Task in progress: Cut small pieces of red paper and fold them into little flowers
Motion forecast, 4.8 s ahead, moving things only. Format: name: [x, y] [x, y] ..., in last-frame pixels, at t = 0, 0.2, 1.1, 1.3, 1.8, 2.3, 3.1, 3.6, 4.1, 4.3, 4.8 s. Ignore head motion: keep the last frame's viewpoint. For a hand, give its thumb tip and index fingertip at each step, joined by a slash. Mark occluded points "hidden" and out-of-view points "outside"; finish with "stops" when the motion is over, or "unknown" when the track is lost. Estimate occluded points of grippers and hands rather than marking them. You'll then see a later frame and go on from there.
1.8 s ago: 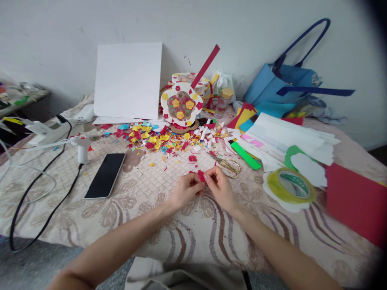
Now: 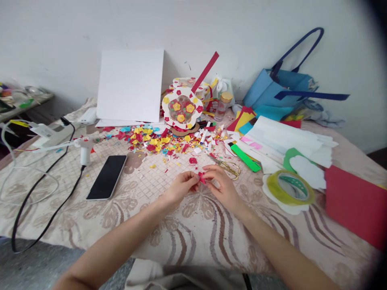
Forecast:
left hand: [202, 177]/[199, 182] [203, 179]/[201, 184] [205, 179]/[203, 185] [210, 186]/[203, 185] [207, 183]/[202, 185] [207, 183]/[201, 187] [206, 180]/[201, 186] [204, 178]/[198, 190] [207, 184]/[201, 187] [206, 180]/[201, 184] [205, 180]/[200, 184]
right hand: [208, 182]/[203, 180] [207, 183]/[204, 185] [206, 179]/[207, 182] [205, 178]/[208, 182] [205, 178]/[207, 181] [204, 178]/[207, 183] [205, 179]/[205, 186] [202, 183]/[204, 189] [206, 178]/[208, 186] [209, 176]/[209, 183] [229, 168]/[230, 169]

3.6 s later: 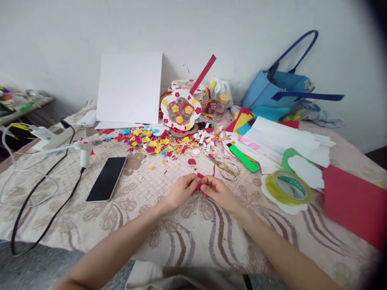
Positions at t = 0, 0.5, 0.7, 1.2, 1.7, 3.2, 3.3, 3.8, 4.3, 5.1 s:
gold-handled scissors: [224, 167] [224, 167] [224, 167] [223, 165] [226, 162] [206, 188] stops
small red paper piece: [200, 179] [201, 178] [200, 178] [198, 185] [196, 172] [195, 172] [195, 172] [195, 173] stops
left hand: [202, 179]/[197, 191] [206, 185]/[200, 187] [204, 181]/[199, 185] [204, 181]/[199, 184] [198, 172]/[194, 178] [195, 171]/[192, 175] [196, 172]/[192, 176] [196, 173]/[193, 176] [196, 172]/[193, 176] [194, 177]/[192, 178]
right hand: [201, 184]/[202, 190] [205, 179]/[206, 186] [207, 177]/[208, 184] [228, 169]/[229, 169] [225, 166]/[224, 165] [199, 192]/[207, 198] [199, 192]/[207, 198] [200, 190]/[209, 197] [200, 189]/[209, 198] [203, 194]/[212, 200]

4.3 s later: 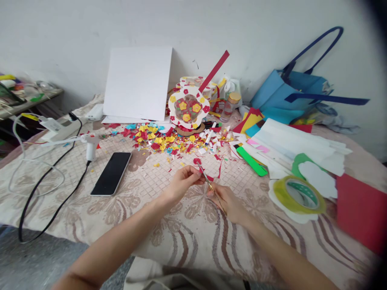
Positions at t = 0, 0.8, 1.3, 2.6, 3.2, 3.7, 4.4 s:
gold-handled scissors: [212, 188] [212, 189] [214, 191] [214, 190] [217, 190] [220, 188] [219, 192]
left hand: [203, 173]/[199, 176] [201, 178]/[198, 179] [200, 180]/[196, 180] [201, 179]/[197, 180] [201, 180]/[196, 181] [201, 176]/[197, 178] [199, 182]/[196, 183]
right hand: [206, 190]/[215, 200] [209, 195]/[217, 203] [214, 199]/[220, 206] [210, 196]/[221, 204] [213, 197]/[227, 203] [219, 191]/[226, 202] [217, 198]/[230, 205]

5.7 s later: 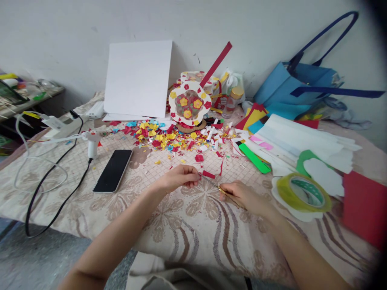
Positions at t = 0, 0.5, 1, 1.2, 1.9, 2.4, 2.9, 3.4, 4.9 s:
small red paper piece: [200, 176] [200, 175] [200, 172] [200, 172] [199, 173] [198, 173] [198, 174] [195, 172] [196, 168]
left hand: [202, 180]/[198, 182] [202, 179]/[197, 182] [202, 178]/[197, 180] [202, 176]/[200, 176] [201, 173]/[198, 174] [201, 171]/[197, 173] [201, 172]/[197, 174] [196, 167]/[193, 170] [197, 166]/[195, 166]
right hand: [216, 196]/[231, 201] [216, 196]/[230, 202] [216, 193]/[225, 201] [218, 191]/[225, 198] [226, 193]/[234, 201] [217, 198]/[232, 204] [215, 199]/[232, 203] [210, 194]/[224, 200] [213, 190]/[225, 199]

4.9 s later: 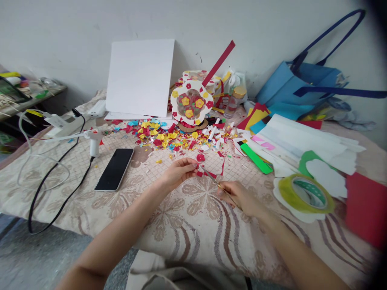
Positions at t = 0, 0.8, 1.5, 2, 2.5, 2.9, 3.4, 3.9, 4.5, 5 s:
gold-handled scissors: [219, 184] [218, 187] [218, 187] [218, 186] [218, 185] [218, 189] [218, 188] [218, 187] [217, 187] [239, 169]
right hand: [215, 189]/[227, 199] [213, 192]/[226, 200] [214, 192]/[225, 198] [214, 191]/[223, 199] [213, 188]/[222, 196] [212, 196]/[224, 202] [213, 193]/[224, 202] [213, 192]/[224, 201] [213, 190]/[223, 200] [240, 174]/[243, 173]

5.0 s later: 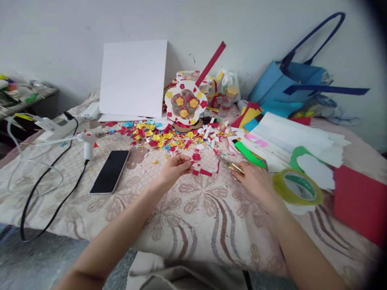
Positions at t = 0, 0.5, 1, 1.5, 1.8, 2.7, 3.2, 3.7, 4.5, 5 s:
left hand: [194, 163]/[190, 160] [203, 173]/[200, 169] [208, 179]/[204, 176] [206, 178]/[204, 174] [205, 181]/[205, 177] [204, 178]/[203, 173] [204, 179]/[204, 175] [203, 179]/[205, 176] [201, 179]/[205, 173] [207, 179]/[204, 174]
right hand: [234, 171]/[238, 171] [213, 174]/[211, 173] [208, 175]/[210, 179] [208, 174]/[210, 178] [207, 175]/[210, 180] [207, 175]/[210, 179] [208, 176]/[209, 181] [207, 175]/[208, 180] [205, 179]/[208, 181] [210, 181]/[212, 184]

